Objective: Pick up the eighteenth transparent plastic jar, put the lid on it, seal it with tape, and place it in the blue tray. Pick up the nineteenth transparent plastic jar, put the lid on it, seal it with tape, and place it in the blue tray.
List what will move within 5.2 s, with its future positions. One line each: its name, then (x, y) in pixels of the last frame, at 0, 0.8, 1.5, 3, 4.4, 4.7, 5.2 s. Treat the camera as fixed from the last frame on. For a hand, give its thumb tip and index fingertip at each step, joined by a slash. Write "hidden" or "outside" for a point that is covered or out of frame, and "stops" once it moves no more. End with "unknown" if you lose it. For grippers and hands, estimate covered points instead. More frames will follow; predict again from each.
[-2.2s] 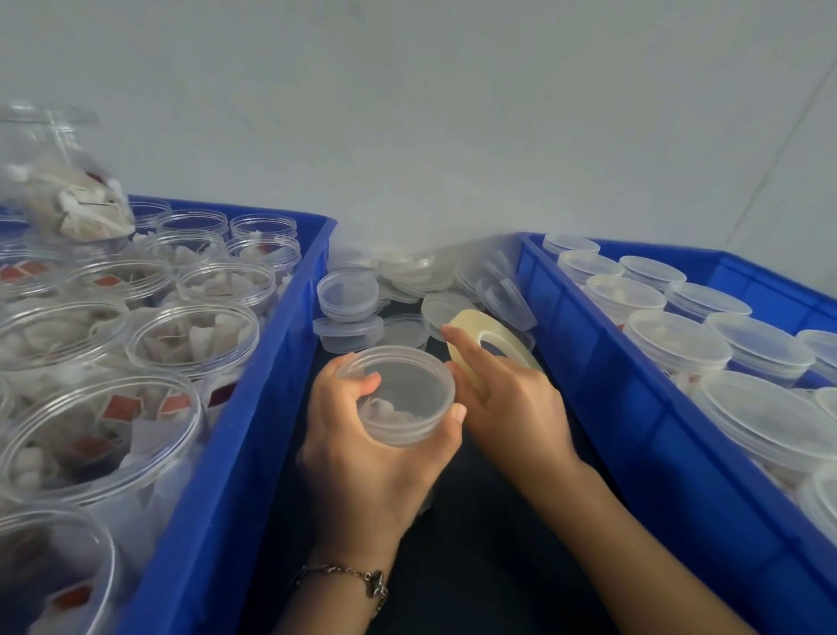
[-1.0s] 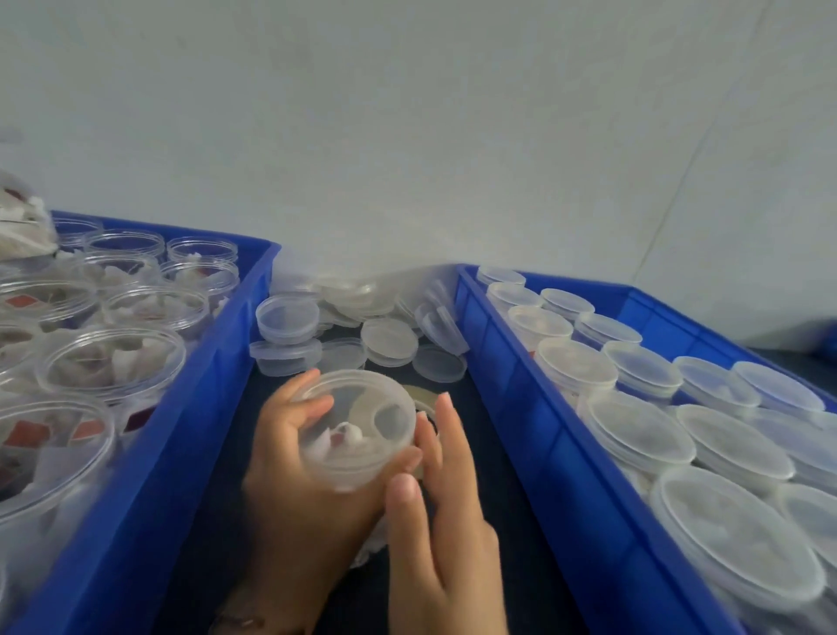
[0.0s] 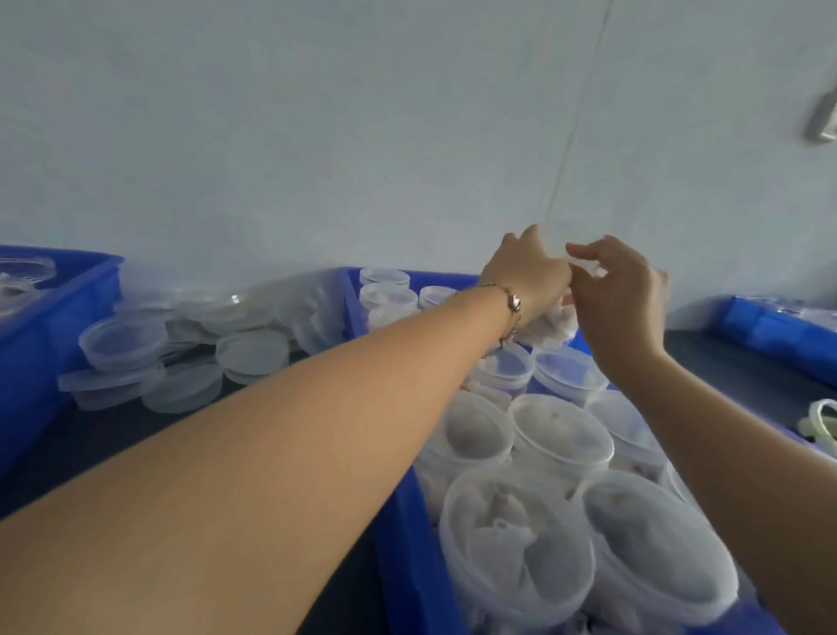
clear plastic jar of tea bags with lid: (555, 304) (521, 357) (521, 326) stops
clear plastic jar of tea bags with label: outside outside outside outside (35, 432) (59, 431) (71, 431)
translucent round plastic lid: (252, 352) (252, 352) (252, 352) (252, 352) (252, 352) (242, 343) (189, 313)
left hand: (550, 270)/(551, 232) (532, 319)/(518, 307) outside outside (165, 462)/(60, 390) (167, 466)/(79, 398) (177, 461)/(85, 401)
right hand: (566, 266)/(564, 248) (535, 325)/(543, 351) (262, 273)/(295, 242) outside (222, 387)/(227, 346) (215, 392)/(216, 356) (157, 271)/(164, 257)

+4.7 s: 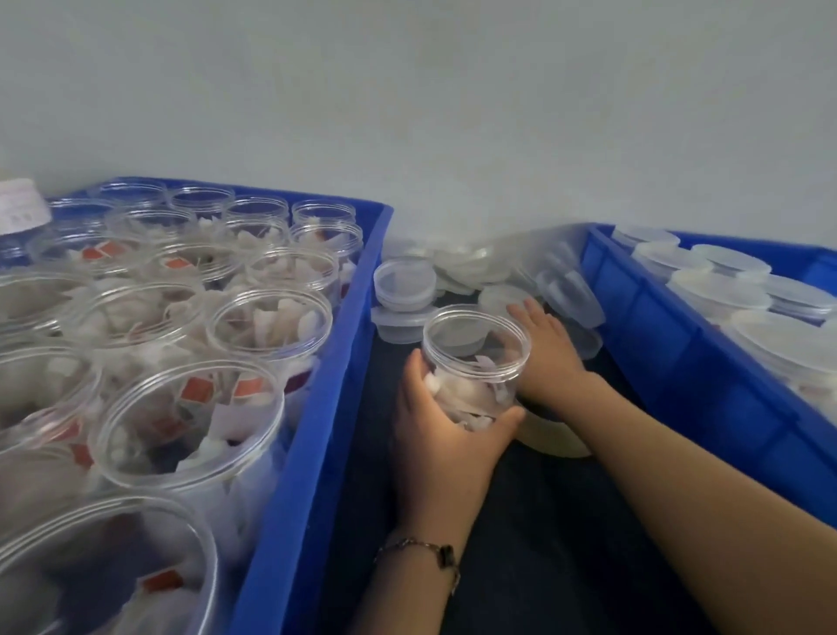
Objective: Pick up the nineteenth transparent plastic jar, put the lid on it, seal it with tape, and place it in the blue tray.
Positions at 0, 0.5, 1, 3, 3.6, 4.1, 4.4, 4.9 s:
clear plastic jar of tea bags with label: (473, 373) (474, 373) (468, 388) (479, 378) (462, 389) (465, 395) (463, 394) (463, 403)
translucent round plastic lid: (505, 302) (515, 269) (463, 336) (479, 341) (458, 335) (467, 345) stops
left hand: (531, 420)/(436, 340) (531, 417)/(436, 343) (535, 416)/(440, 352) (527, 420)/(463, 341) (523, 421)/(458, 358) (508, 431)/(465, 365) (506, 432)/(450, 359) (533, 413)/(418, 319)
right hand: (497, 348)/(490, 313) (533, 223)/(545, 209) (404, 361)/(394, 308) (455, 284)/(472, 310) (413, 330)/(428, 309) (411, 359)/(403, 312) (412, 355)/(408, 321) (417, 367)/(406, 334)

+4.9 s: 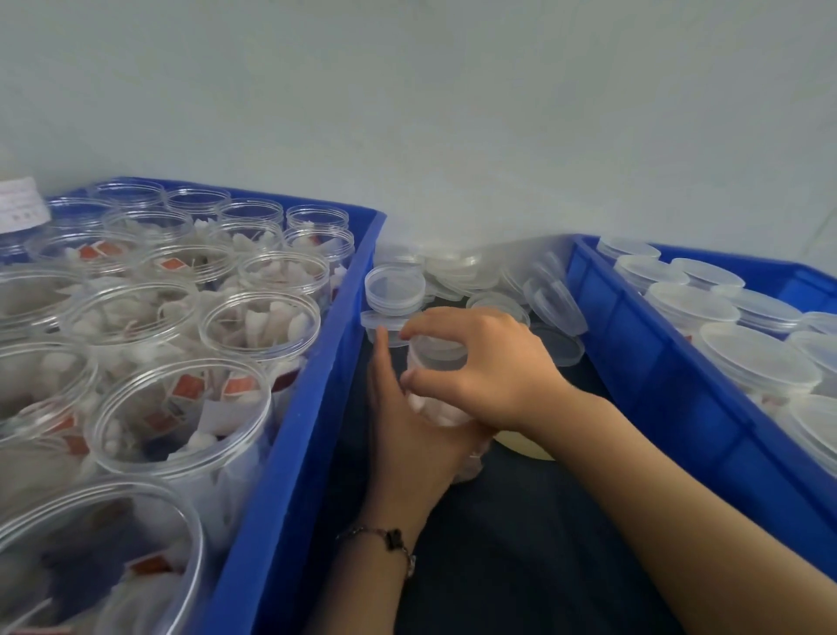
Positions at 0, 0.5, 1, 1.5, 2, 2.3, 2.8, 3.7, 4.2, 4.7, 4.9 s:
roll of yellowish clear tape: (527, 429) (527, 429) (527, 429) (527, 429) (541, 406) (567, 402) (564, 425) (569, 411) (576, 427) (583, 437) (587, 444)
clear plastic jar of tea bags with label: (445, 403) (439, 408) (438, 411) (439, 406) (432, 388) (445, 384) stops
translucent round plastic lid: (449, 351) (442, 362) (443, 360) (444, 358) (431, 349) (446, 341) stops
left hand: (509, 414)/(403, 322) (498, 416)/(379, 326) (476, 416)/(416, 370) (483, 409)/(414, 354) (494, 402)/(388, 344) (504, 376)/(418, 321) (564, 437)/(535, 400) (530, 448)/(543, 468) (523, 472)/(510, 480) (518, 444)/(508, 455) (511, 418)/(517, 434)
right hand: (399, 369)/(389, 336) (391, 378)/(377, 341) (401, 377)/(392, 332) (409, 334)/(407, 305) (486, 432)/(509, 390) (551, 409)/(571, 410) (587, 391)/(576, 437) (564, 409)/(539, 380) (534, 415)/(532, 398) (544, 404)/(532, 395) (528, 486)/(533, 386)

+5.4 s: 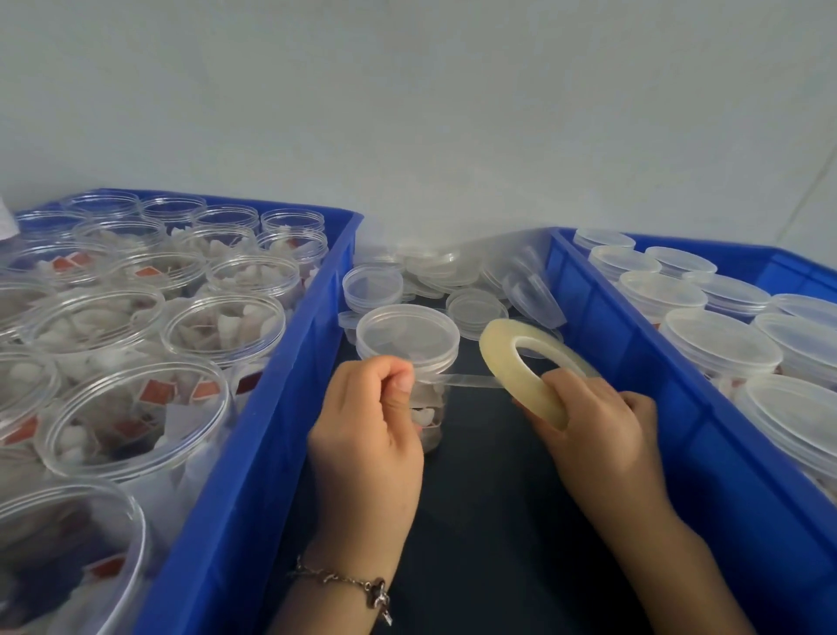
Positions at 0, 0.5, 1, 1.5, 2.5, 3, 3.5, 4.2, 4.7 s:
roll of yellowish clear tape: (540, 373) (534, 373) (536, 363) (523, 375) (534, 356) (524, 369) (500, 358) (516, 363) (513, 360)
clear plastic jar of tea bags with label: (408, 382) (408, 382) (408, 382) (405, 384) (410, 391) (456, 434) (490, 456) (491, 448) (475, 439)
translucent round plastic lid: (407, 335) (407, 335) (407, 335) (407, 335) (421, 335) (466, 360) (504, 374) (505, 378) (491, 374)
left hand: (403, 362)/(402, 370) (375, 370)/(379, 376) (375, 366)/(376, 373) (384, 362)/(368, 376) (473, 401)/(369, 324) (505, 443)/(434, 357) (530, 476)/(498, 385) (493, 393)/(449, 347) (493, 388)/(445, 338)
right hand: (526, 402)/(533, 402) (519, 426)/(523, 406) (528, 421)/(531, 393) (506, 405)/(514, 386) (535, 405)/(538, 374) (530, 383)/(524, 369) (512, 383)/(503, 376) (528, 395)/(521, 400) (526, 394)/(519, 406)

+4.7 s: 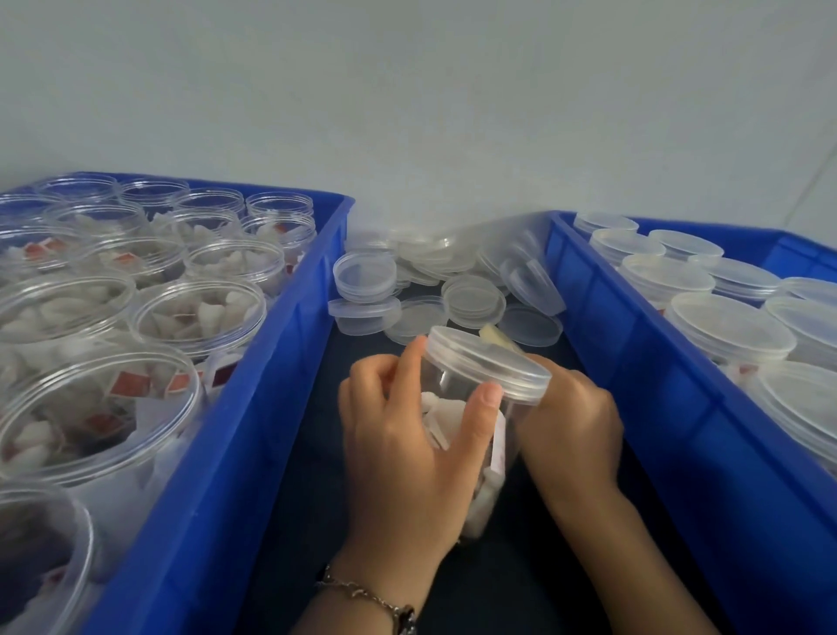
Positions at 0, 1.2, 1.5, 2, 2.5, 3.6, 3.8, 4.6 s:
roll of yellowish clear tape: (510, 348) (531, 352) (529, 343) (503, 353) (575, 341) (515, 345) (529, 347) (537, 366)
clear plastic jar of tea bags with label: (468, 432) (452, 436) (478, 450) (504, 479) (413, 416) (477, 473) (471, 447) (416, 433)
translucent round plastic lid: (487, 363) (455, 348) (486, 349) (529, 383) (423, 337) (506, 383) (493, 374) (425, 351)
left hand: (487, 378)/(437, 325) (489, 400)/(467, 380) (501, 416)/(493, 391) (533, 459)/(536, 384) (439, 339)/(426, 337) (445, 378)/(455, 352) (436, 357)/(416, 327) (466, 384)/(408, 318)
right hand: (524, 384)/(517, 396) (531, 367)/(544, 378) (551, 356)/(556, 382) (504, 382)/(517, 391) (568, 335)/(590, 372) (515, 379)/(538, 402) (527, 364)/(549, 383) (501, 399)/(551, 276)

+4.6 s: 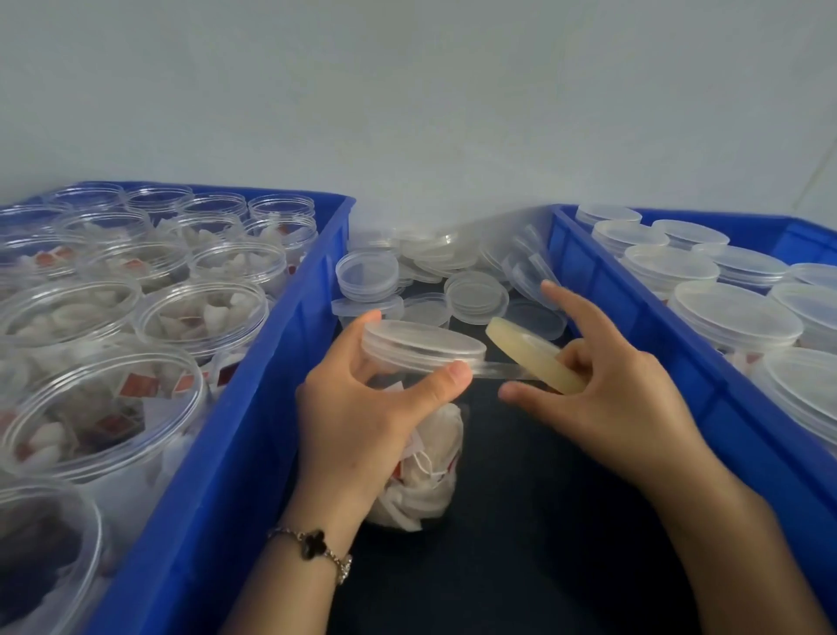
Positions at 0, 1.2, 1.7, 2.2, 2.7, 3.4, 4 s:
roll of yellowish clear tape: (536, 356) hidden (514, 375) (514, 378) (507, 344) (485, 324) (498, 351)
clear plastic jar of tea bags with label: (416, 426) (468, 459) (433, 430) (418, 426) (421, 418) (414, 400) (443, 409)
translucent round plastic lid: (424, 344) (474, 362) (443, 356) (420, 354) (419, 361) (413, 358) (445, 383)
left hand: (464, 375)/(406, 312) (476, 389)/(464, 346) (503, 401)/(421, 303) (473, 385)/(396, 318) (493, 393)/(395, 342) (485, 379)/(388, 338) (526, 428)/(423, 357)
right hand: (500, 389)/(548, 267) (536, 360)/(495, 351) (495, 379)/(463, 347) (496, 385)/(469, 328) (471, 362)/(472, 302) (468, 323)/(458, 289) (453, 369)/(459, 326)

